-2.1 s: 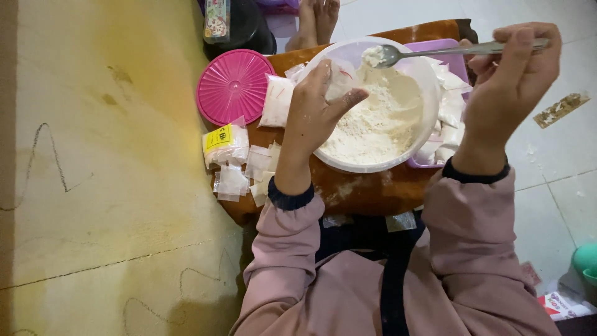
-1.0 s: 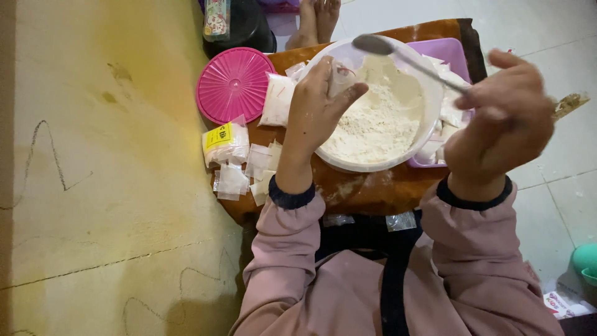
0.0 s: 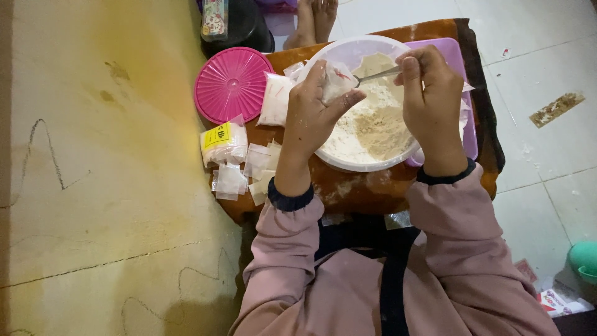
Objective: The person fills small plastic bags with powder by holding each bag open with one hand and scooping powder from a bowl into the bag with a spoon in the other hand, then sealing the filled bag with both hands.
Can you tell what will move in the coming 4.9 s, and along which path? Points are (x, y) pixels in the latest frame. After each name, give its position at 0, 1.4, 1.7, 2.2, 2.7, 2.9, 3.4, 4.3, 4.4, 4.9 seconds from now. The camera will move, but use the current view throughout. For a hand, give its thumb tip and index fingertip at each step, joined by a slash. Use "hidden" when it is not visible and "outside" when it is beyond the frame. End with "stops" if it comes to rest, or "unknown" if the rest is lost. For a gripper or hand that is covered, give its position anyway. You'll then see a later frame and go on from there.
metal spoon: (386, 73) (385, 77) (386, 80) (392, 75) (445, 48) (459, 46) (404, 91) (387, 73) (387, 72) (387, 67)
small clear zip bag of powder: (337, 83) (336, 85) (335, 85) (336, 85) (344, 87) (346, 87) (343, 87) (331, 80) (331, 81) (320, 76)
left hand: (365, 95)/(339, 73) (364, 96)/(341, 76) (364, 97)/(342, 82) (364, 96)/(341, 77) (370, 99)/(340, 74) (370, 101)/(334, 70) (371, 97)/(345, 74) (363, 92)/(335, 73) (362, 93)/(335, 72) (340, 79)/(339, 74)
right hand: (406, 59)/(399, 62) (405, 63)/(397, 65) (409, 62)/(399, 66) (424, 54)/(414, 61) (522, 23)/(506, 29) (548, 16)/(528, 22) (441, 99)/(433, 94) (416, 52)/(406, 60) (415, 52)/(405, 58) (402, 60)/(394, 59)

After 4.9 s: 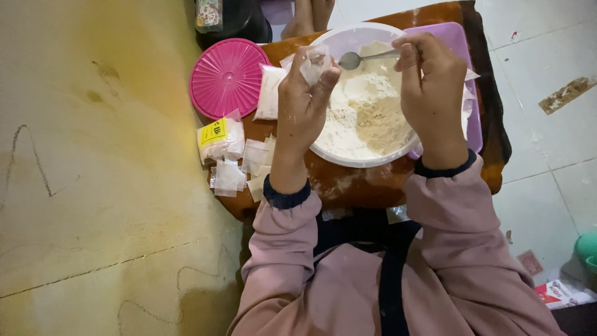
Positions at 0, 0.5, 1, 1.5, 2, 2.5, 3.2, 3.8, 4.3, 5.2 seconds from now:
metal spoon: (386, 54) (377, 61) (374, 64) (379, 64) (386, 61) (433, 38) (476, 42) (418, 81) (436, 50) (390, 60)
small clear zip bag of powder: (315, 66) (314, 67) (317, 71) (319, 72) (323, 73) (328, 77) (347, 81) (346, 81) (337, 80) (327, 78)
left hand: (336, 69)/(335, 63) (336, 72)/(326, 63) (345, 79)/(324, 58) (353, 86)/(322, 52) (355, 83)/(333, 64) (361, 86)/(331, 80) (374, 98)/(337, 61) (375, 98)/(347, 75) (362, 87)/(348, 70) (357, 89)/(335, 77)
right hand: (402, 47)/(394, 45) (393, 52)/(386, 50) (400, 54)/(390, 53) (411, 47)/(401, 51) (430, 44)/(417, 49) (505, 19)/(483, 27) (576, 15)/(545, 20) (467, 78)/(458, 72) (503, 48)/(485, 40) (412, 46)/(407, 47)

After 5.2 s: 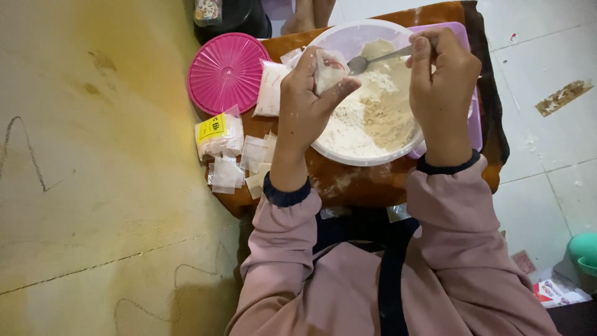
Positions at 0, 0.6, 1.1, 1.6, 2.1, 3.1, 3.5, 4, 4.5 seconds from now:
metal spoon: (394, 54) (380, 60) (377, 62) (398, 52) (458, 31) (436, 81) (429, 43) (387, 56) (390, 53)
small clear zip bag of powder: (329, 72) (328, 72) (328, 72) (328, 73) (339, 75) (341, 77) (332, 72) stops
left hand: (361, 83)/(338, 71) (358, 84)/(336, 72) (358, 85)/(334, 74) (359, 85)/(338, 73) (367, 89)/(332, 56) (370, 88)/(350, 60) (356, 79)/(338, 57) (368, 89)/(351, 68) (359, 86)/(344, 60)
right hand: (417, 40)/(412, 41) (401, 50)/(397, 48) (402, 49)/(399, 49) (439, 40)/(433, 39) (549, 11)/(547, 11) (492, 83)/(492, 108) (484, 31)/(476, 29) (414, 42)/(409, 41) (413, 44)/(407, 40)

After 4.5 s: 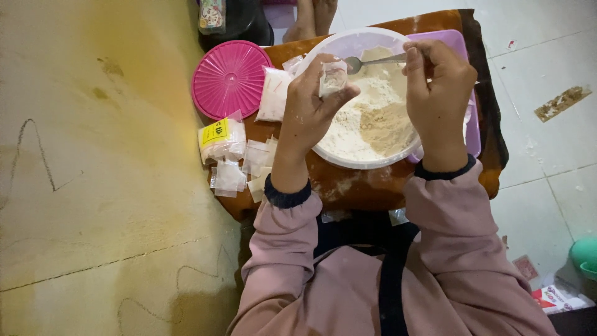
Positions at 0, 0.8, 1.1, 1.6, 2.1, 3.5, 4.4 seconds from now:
metal spoon: (388, 59) (379, 66) (377, 68) (377, 67) (377, 67) (380, 68) (386, 64)
right hand: (410, 50)/(405, 46) (395, 59)/(393, 56) (396, 60)/(391, 56) (402, 54)/(400, 53) (405, 52)/(403, 54) (407, 52)/(405, 56) (423, 50)/(417, 54)

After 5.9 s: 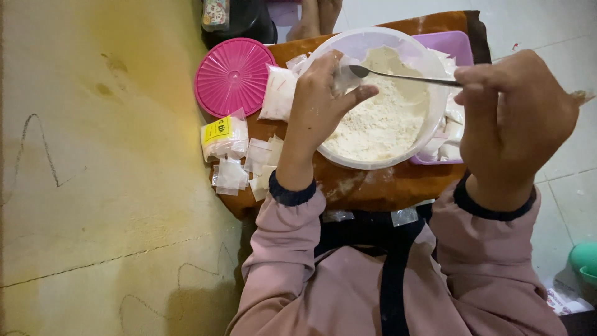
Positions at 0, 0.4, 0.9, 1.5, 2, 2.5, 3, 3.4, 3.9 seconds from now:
metal spoon: (427, 80) (459, 61) (390, 62) (386, 68) (381, 67) (382, 65) (383, 63) (398, 61) (464, 46)
small clear zip bag of powder: (344, 77) (338, 73) (337, 71) (334, 73) (334, 73) (333, 73) (332, 72) (334, 75) (347, 79)
left hand: (380, 91)/(348, 62) (362, 73)/(346, 72) (362, 77)/(341, 54) (362, 80)/(343, 64) (362, 79)/(341, 56) (360, 80)/(341, 60) (360, 79)/(340, 61) (366, 87)/(341, 64) (376, 89)/(343, 68)
right hand: (466, 67)/(467, 80) (543, 61)/(527, 60) (412, 50)/(406, 47) (404, 58)/(404, 54) (399, 59)/(397, 55) (404, 53)/(402, 51) (411, 50)/(407, 52) (437, 50)/(434, 52) (549, 37)/(550, 34)

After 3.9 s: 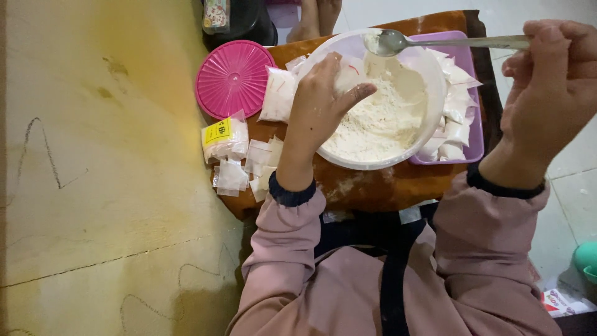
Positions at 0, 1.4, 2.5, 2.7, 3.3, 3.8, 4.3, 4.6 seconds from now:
metal spoon: (465, 42) (386, 62) (387, 67) (383, 66) (380, 66) (388, 60) (461, 37) (469, 48)
small clear zip bag of powder: (347, 77) (342, 72) (336, 75) (333, 74) (334, 74) (332, 72) (343, 74) (349, 78)
right hand: (550, 32)/(551, 29) (410, 48)/(408, 46) (403, 54)/(403, 55) (397, 57)/(398, 55) (396, 56)/(397, 54) (416, 48)/(417, 50) (549, 26)/(548, 22) (558, 23)/(549, 25)

